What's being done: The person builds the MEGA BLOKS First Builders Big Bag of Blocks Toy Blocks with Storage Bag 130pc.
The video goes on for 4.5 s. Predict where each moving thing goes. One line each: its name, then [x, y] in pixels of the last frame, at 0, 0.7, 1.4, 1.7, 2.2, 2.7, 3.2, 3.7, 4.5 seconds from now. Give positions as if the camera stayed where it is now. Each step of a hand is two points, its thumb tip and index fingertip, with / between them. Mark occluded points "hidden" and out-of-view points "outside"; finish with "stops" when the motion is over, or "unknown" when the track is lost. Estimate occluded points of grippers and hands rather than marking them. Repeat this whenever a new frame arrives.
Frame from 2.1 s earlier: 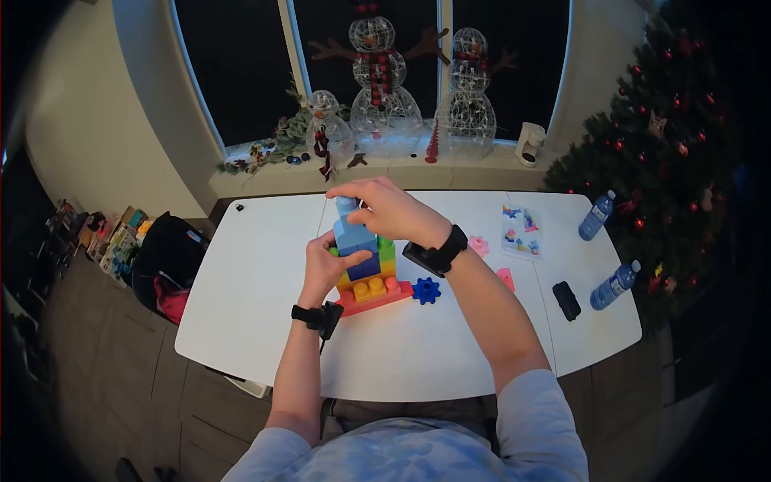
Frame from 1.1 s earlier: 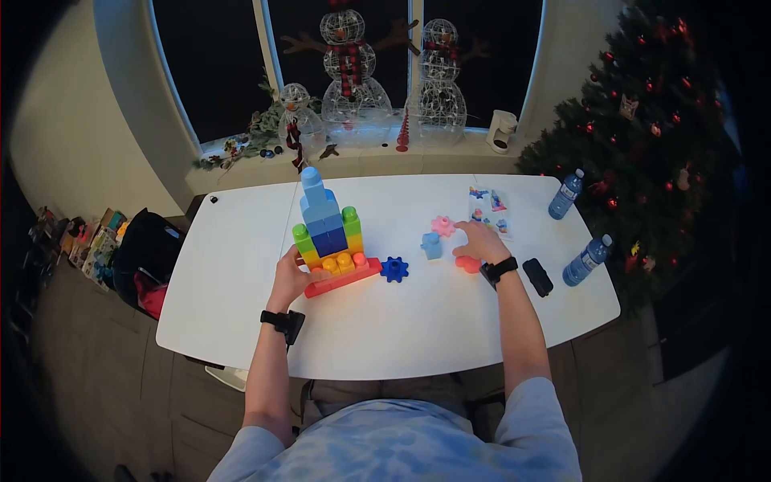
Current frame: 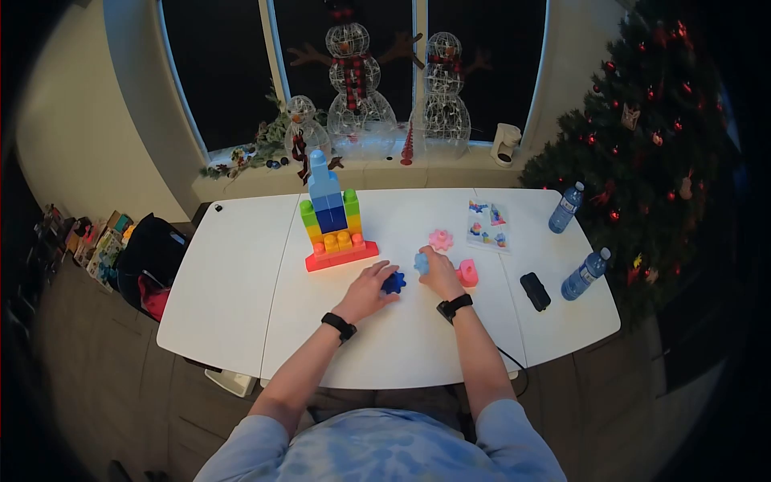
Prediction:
dark blue gear piece: [393, 282] [369, 274] [355, 275] [354, 273] [349, 278] [337, 283] [331, 284] stops
light blue axle block: [422, 263] [390, 271] [371, 271] [369, 271] [359, 265] [346, 274] [340, 278] stops
light pink gear piece: [441, 240] [441, 240] [441, 240] [441, 240] [441, 240] [441, 240] [429, 245] [391, 303] [381, 287]
coral pink axle block: [466, 272] [466, 272] [466, 272] [466, 272] [466, 272] [466, 272] [466, 272] [466, 272] [403, 282]
left hand: [395, 293]/[395, 268] [370, 281]/[369, 264] [349, 282]/[352, 263] [346, 280]/[350, 261] [354, 287]/[348, 264] [352, 288]/[334, 269] [342, 280]/[318, 267] [392, 321]/[392, 288] [380, 284]/[383, 273]
right hand: [423, 277]/[423, 253] [385, 288]/[392, 257] [371, 289]/[373, 250] [369, 290]/[371, 253] [372, 287]/[363, 259] [378, 279]/[375, 249] [431, 249]/[429, 240] [425, 287]/[424, 251] [403, 294]/[405, 270]

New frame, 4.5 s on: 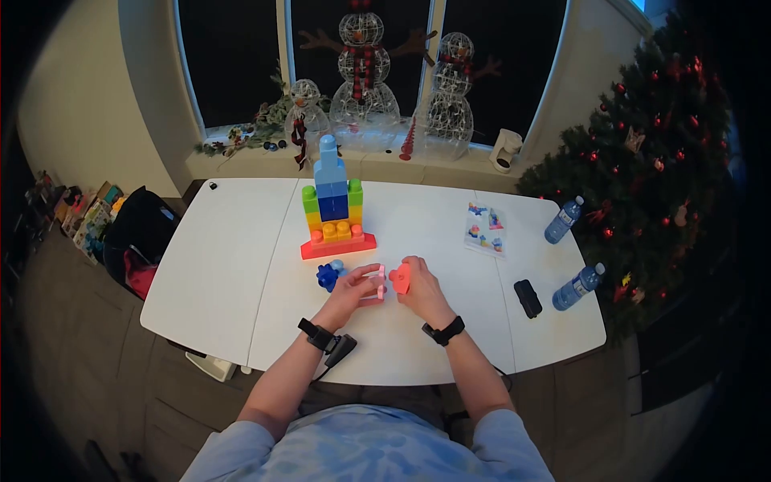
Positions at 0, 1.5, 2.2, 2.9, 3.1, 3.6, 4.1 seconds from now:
dark blue gear piece: [328, 277] [328, 277] [328, 277] [324, 280] [310, 245] [321, 230] [325, 233]
light blue axle block: [337, 269] [337, 269] [337, 269] [335, 275] [318, 234] [327, 221] [330, 222]
light pink gear piece: [381, 282] [364, 278] [380, 287] [383, 282] [382, 282] stops
coral pink axle block: [401, 278] [371, 283] [390, 276] [389, 271] [387, 271] hidden hidden
left hand: [379, 279]/[381, 267] [365, 276]/[366, 265] [349, 300]/[352, 255] [325, 295]/[330, 257] [316, 262]/[305, 223] [324, 245]/[314, 214] [327, 249]/[320, 217]
right hand: [400, 291]/[404, 266] [377, 295]/[372, 264] [383, 288]/[389, 265] [391, 276]/[392, 254] [376, 292]/[381, 257] [373, 293]/[385, 260] [375, 290]/[387, 265]

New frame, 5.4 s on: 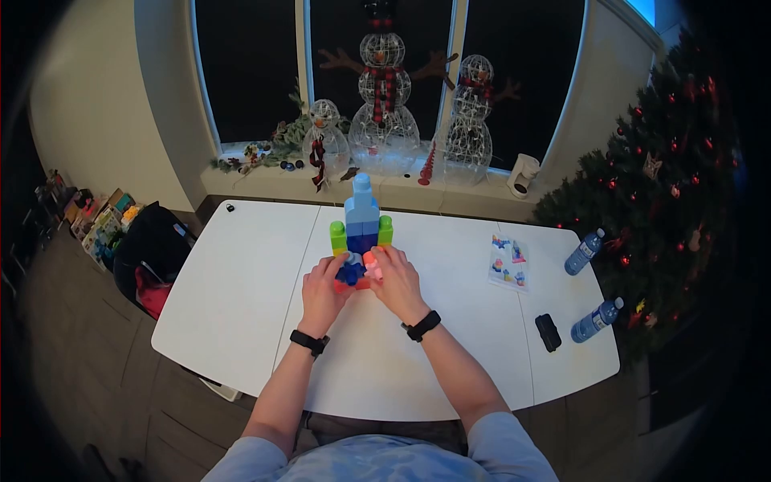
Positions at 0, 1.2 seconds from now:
left hand: [352, 290]/[347, 257] [304, 312]/[294, 308]
right hand: [371, 278]/[376, 251] [469, 302]/[479, 312]

